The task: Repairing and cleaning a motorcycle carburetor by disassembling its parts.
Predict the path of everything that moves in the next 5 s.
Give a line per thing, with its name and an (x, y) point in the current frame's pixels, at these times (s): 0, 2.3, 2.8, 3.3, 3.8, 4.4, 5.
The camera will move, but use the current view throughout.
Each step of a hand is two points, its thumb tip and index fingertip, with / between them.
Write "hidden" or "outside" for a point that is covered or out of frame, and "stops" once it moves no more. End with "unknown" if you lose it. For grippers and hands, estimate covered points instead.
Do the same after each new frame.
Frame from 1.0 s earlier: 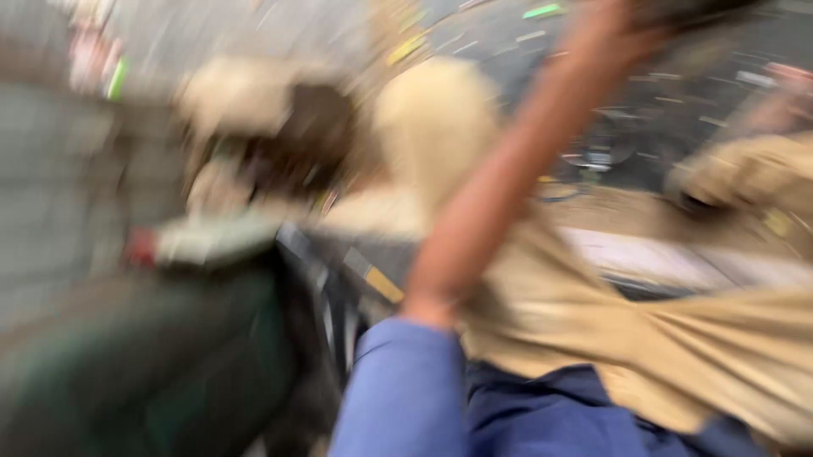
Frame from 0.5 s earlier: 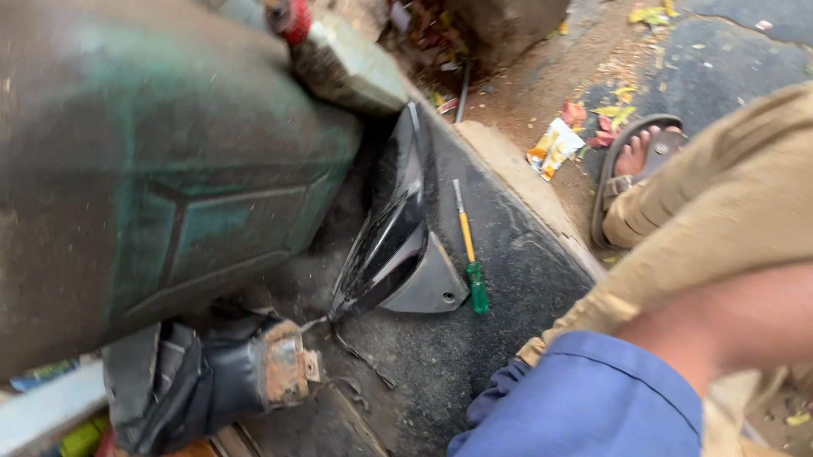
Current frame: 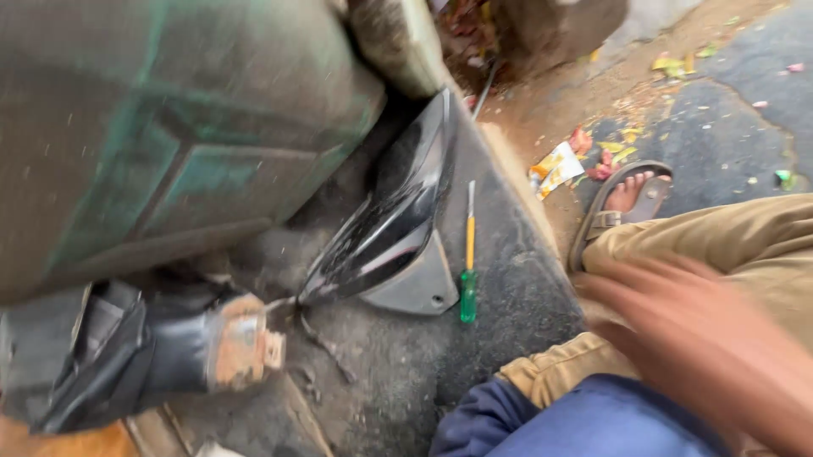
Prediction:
green-handled screwdriver with yellow shaft: (469, 254) hidden hidden hidden outside outside outside
left hand: outside/(791, 99) outside outside outside outside outside outside

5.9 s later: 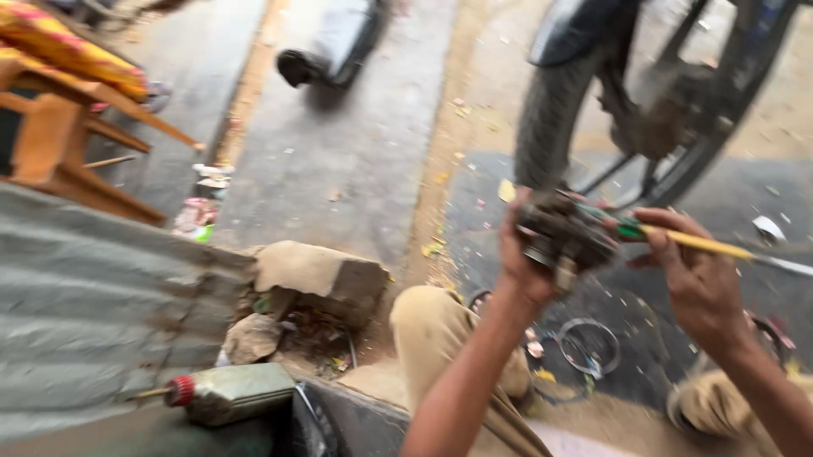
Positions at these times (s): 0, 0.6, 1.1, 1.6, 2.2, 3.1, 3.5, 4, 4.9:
metal carburetor: (563, 235) (581, 232) (578, 227) (583, 217) (544, 201) (515, 205) (512, 207) (511, 209) (500, 202)
green-handled screwdriver with yellow shaft: (696, 242) (679, 246) (643, 232) (672, 206) (634, 221) (572, 289) (567, 291) stops
left hand: (512, 192)/(573, 195) (552, 196)/(582, 205) (577, 213)/(588, 204) (553, 200)/(589, 189) (510, 174)/(552, 170) (488, 187)/(502, 175) (487, 188)/(502, 176) (485, 188)/(501, 181) (474, 184)/(483, 175)
right hand: (649, 235)/(634, 215) (632, 264)/(636, 243) (619, 262)/(630, 257) (639, 228)/(639, 233) (636, 277)/(622, 250) (600, 314)/(595, 299) (593, 317)/(577, 298) (591, 314)/(564, 298) (595, 319)/(575, 302)

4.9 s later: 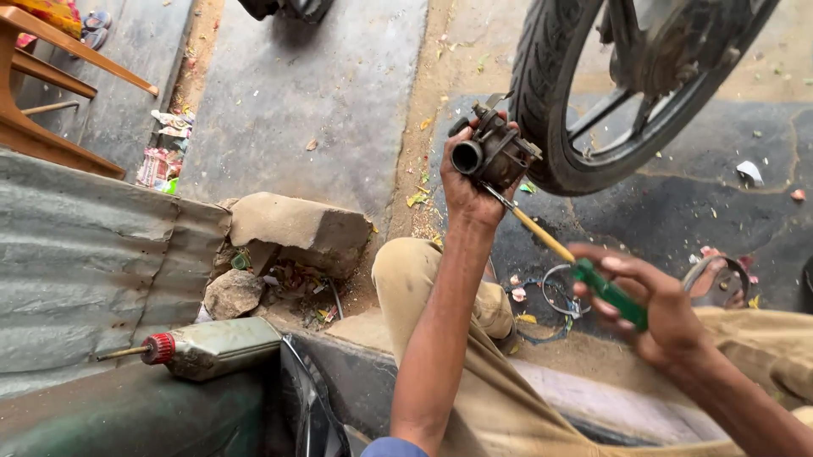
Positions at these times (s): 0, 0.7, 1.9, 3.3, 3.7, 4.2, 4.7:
metal carburetor: (493, 150) (478, 146) (488, 150) (496, 157) (499, 158) (526, 177) (584, 225)
green-handled screwdriver with yellow shaft: (559, 249) (576, 209) (604, 216) (615, 216) (603, 210) (611, 259) (644, 305)
left hand: (464, 130)/(474, 119) (451, 134)/(466, 115) (460, 145)/(491, 105) (473, 143)/(514, 124) (473, 147)/(504, 123) (497, 167)/(540, 135) (559, 210)/(627, 204)
right hand: (595, 274)/(573, 257) (653, 225)/(638, 214) (631, 261)/(624, 235) (663, 243)/(635, 232) (666, 222)/(654, 216) (665, 281)/(639, 288) (670, 326)/(665, 344)

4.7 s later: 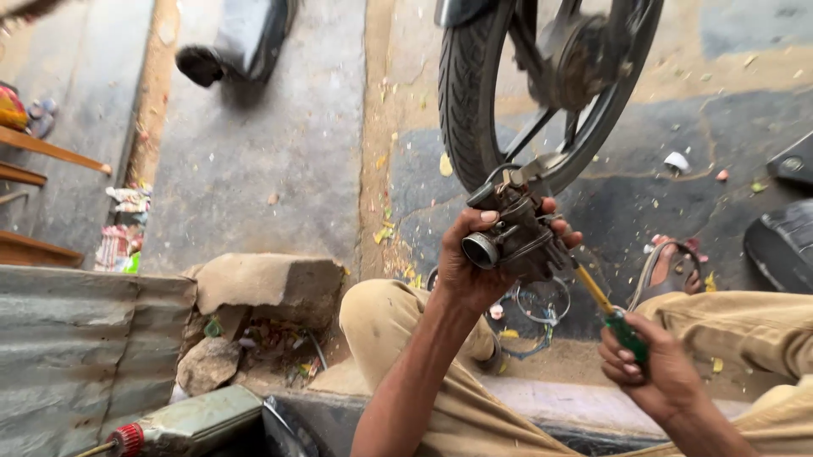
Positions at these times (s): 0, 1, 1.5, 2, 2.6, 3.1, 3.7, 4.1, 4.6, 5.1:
metal carburetor: (514, 228) (521, 282) (513, 273) (493, 252) (496, 251) (491, 251) (510, 214) (536, 233) (527, 229) (517, 223)
green-handled screwdriver with yellow shaft: (600, 297) (601, 343) (607, 328) (593, 311) (586, 314) (584, 312) (576, 266) (574, 284) (569, 276) (570, 272)
left hand: (488, 218)/(549, 204) (491, 265)/(531, 239) (485, 261)/(527, 234) (465, 243)/(511, 219) (468, 242)/(502, 218) (468, 244)/(508, 218) (486, 208)/(509, 170) (506, 228)/(544, 184) (499, 224)/(535, 177) (484, 220)/(521, 179)
right hand: (626, 314)/(625, 332) (645, 370)/(625, 383) (672, 364)/(639, 346) (648, 350)/(631, 327) (643, 355)/(621, 328) (649, 349)/(616, 331) (607, 293)/(592, 298) (617, 308)/(577, 287) (602, 305)/(569, 290) (608, 304)/(577, 294)

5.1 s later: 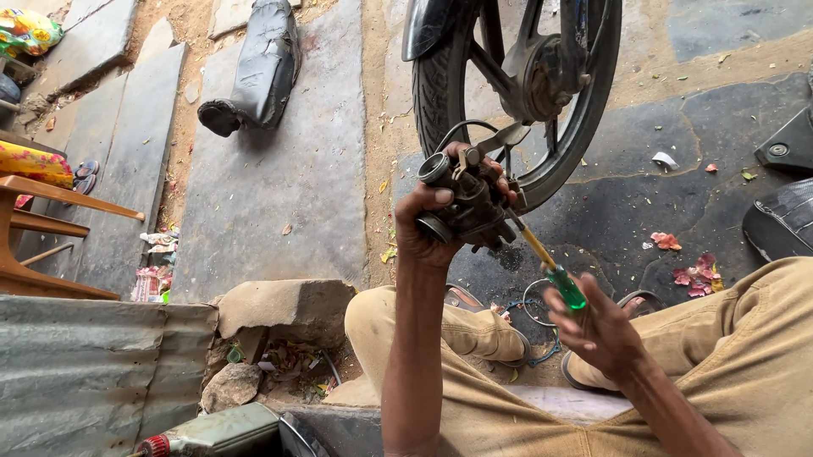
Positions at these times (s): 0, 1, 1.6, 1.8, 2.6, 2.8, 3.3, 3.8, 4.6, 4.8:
metal carburetor: (465, 199) (452, 192) (451, 192) (450, 191) (454, 192) (454, 192) (469, 198) (468, 198) (459, 190) (459, 193)
green-handled screwdriver with yellow shaft: (544, 255) (545, 255) (545, 254) (544, 253) (544, 251) (543, 250) (558, 255) (560, 246) (547, 249) (542, 250)
left hand: (437, 198)/(465, 163) (425, 187)/(466, 152) (424, 187)/(467, 153) (423, 185)/(448, 145) (428, 188)/(463, 151) (429, 187)/(464, 151) (443, 193)/(468, 164) (443, 191)/(460, 165) (432, 183)/(470, 152) (430, 185)/(469, 151)
right hand: (580, 280)/(554, 276) (589, 278)/(580, 294) (588, 278)/(577, 292) (588, 280)/(572, 290) (589, 278)/(563, 268) (586, 279)/(563, 269) (600, 282)/(577, 278) (602, 274)/(578, 271) (589, 279)/(568, 270) (585, 283)/(566, 275)

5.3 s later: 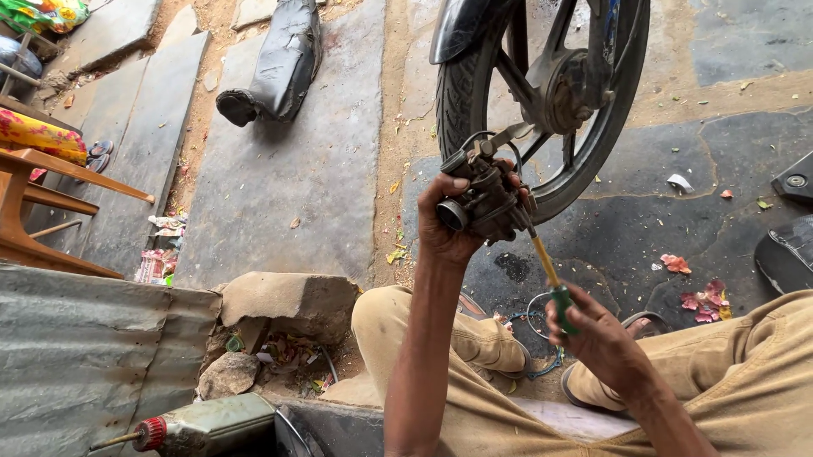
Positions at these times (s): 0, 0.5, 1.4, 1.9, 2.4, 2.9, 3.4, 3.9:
metal carburetor: (483, 194) (481, 197) (525, 221) (524, 222) (520, 226) (532, 230) (523, 227) (520, 226)
green-handled screwdriver with yellow shaft: (547, 268) (589, 277) (600, 193) (590, 192) (582, 191) (592, 196) (587, 192) (576, 190)
left hand: (456, 183)/(500, 159) (460, 189)/(482, 160) (509, 213)/(522, 187) (496, 191)/(523, 194) (495, 200)/(519, 194) (509, 203)/(525, 201) (502, 201)/(525, 199) (497, 202)/(519, 196)
right hand: (565, 316)/(551, 291) (567, 305)/(569, 311) (563, 228)/(555, 224) (563, 225)/(553, 222) (557, 230)/(550, 226) (571, 232)/(564, 229) (564, 232)/(555, 226) (556, 232)/(551, 229)

